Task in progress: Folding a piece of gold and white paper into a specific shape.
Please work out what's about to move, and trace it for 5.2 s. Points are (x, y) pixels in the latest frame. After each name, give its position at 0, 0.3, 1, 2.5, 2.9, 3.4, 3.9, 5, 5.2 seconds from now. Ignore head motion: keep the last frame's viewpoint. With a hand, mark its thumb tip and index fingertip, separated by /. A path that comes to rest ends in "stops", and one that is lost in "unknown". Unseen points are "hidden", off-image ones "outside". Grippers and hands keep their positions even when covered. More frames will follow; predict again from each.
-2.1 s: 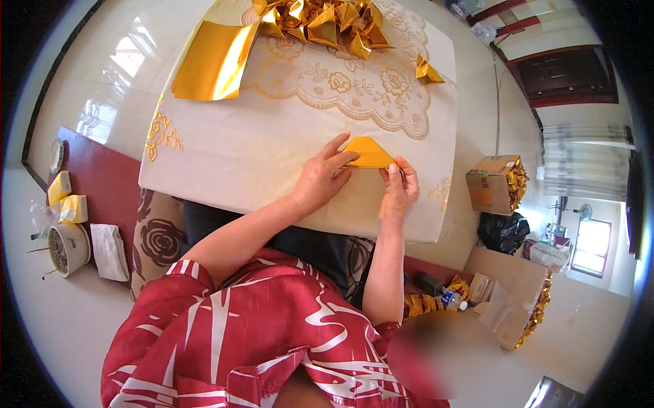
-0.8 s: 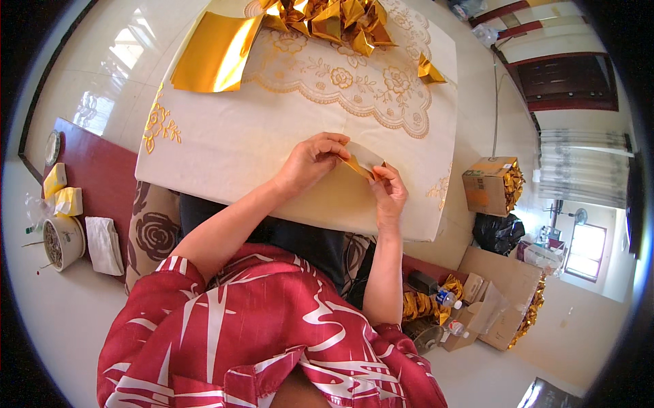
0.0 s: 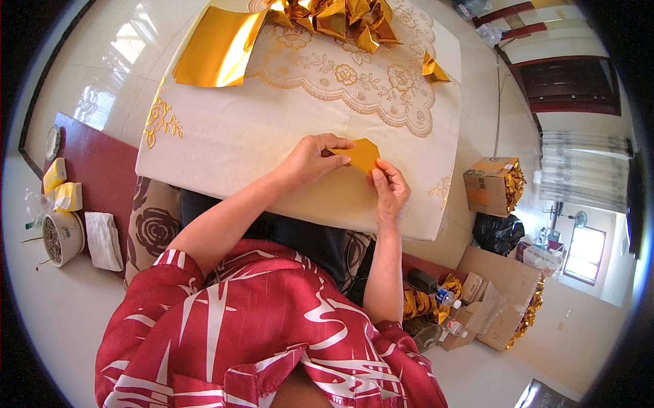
left hand: (344, 159)/(349, 148) (345, 163)/(349, 145) (338, 155)/(349, 143) (341, 152)/(348, 138) (341, 153)/(347, 136) (341, 160)/(354, 138) (342, 161)/(352, 139) (345, 145)/(346, 135) (345, 146)/(347, 141)
right hand: (376, 170)/(378, 162) (368, 173)/(376, 158) (369, 169)/(376, 160) (377, 169)/(381, 153) (378, 168)/(381, 152) (375, 170)/(374, 170) (375, 170)/(375, 164) (380, 168)/(388, 154) (384, 168)/(388, 153)

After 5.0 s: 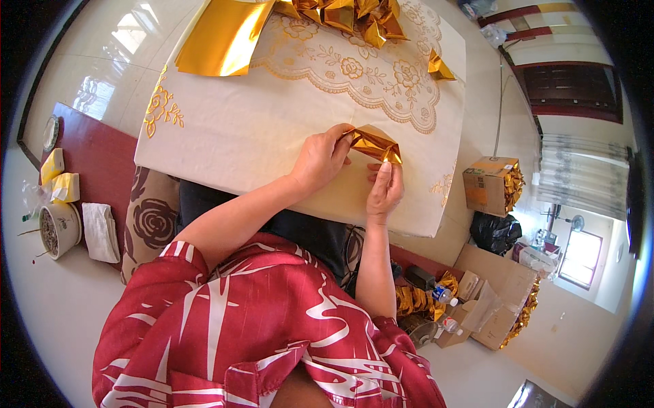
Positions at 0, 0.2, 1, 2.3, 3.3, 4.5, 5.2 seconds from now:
folded gold paper: (374, 145) (375, 149) (371, 151) (362, 156) (370, 155) (371, 136) (365, 130)
left hand: (348, 139)/(350, 129) (349, 140)/(350, 135) (350, 150)/(349, 132) (351, 156)/(356, 126) (356, 146)/(349, 155) (361, 145)/(349, 158) (358, 147)/(351, 161)
right hand: (382, 164)/(391, 150) (387, 163)/(391, 149) (372, 162)/(377, 157) (372, 148)/(377, 144) (383, 137)/(385, 140) (389, 141)/(388, 141) (384, 132)/(381, 135)

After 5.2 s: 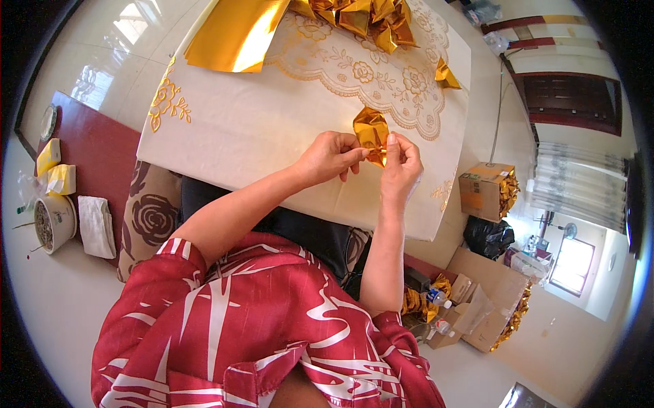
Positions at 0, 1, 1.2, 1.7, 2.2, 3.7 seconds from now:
folded gold paper: (371, 134) (363, 144) (359, 132) (366, 138) (366, 141) (417, 84)
left hand: (366, 151)/(357, 165) (353, 128)/(357, 110) (341, 116)/(353, 107) (348, 125)/(356, 109) (349, 130)/(358, 116) (360, 148)/(360, 120)
right hand: (392, 138)/(387, 140) (379, 136)/(379, 136) (385, 143)/(392, 130) (371, 147)/(389, 132) (371, 148)/(387, 133) (403, 134)/(414, 125)

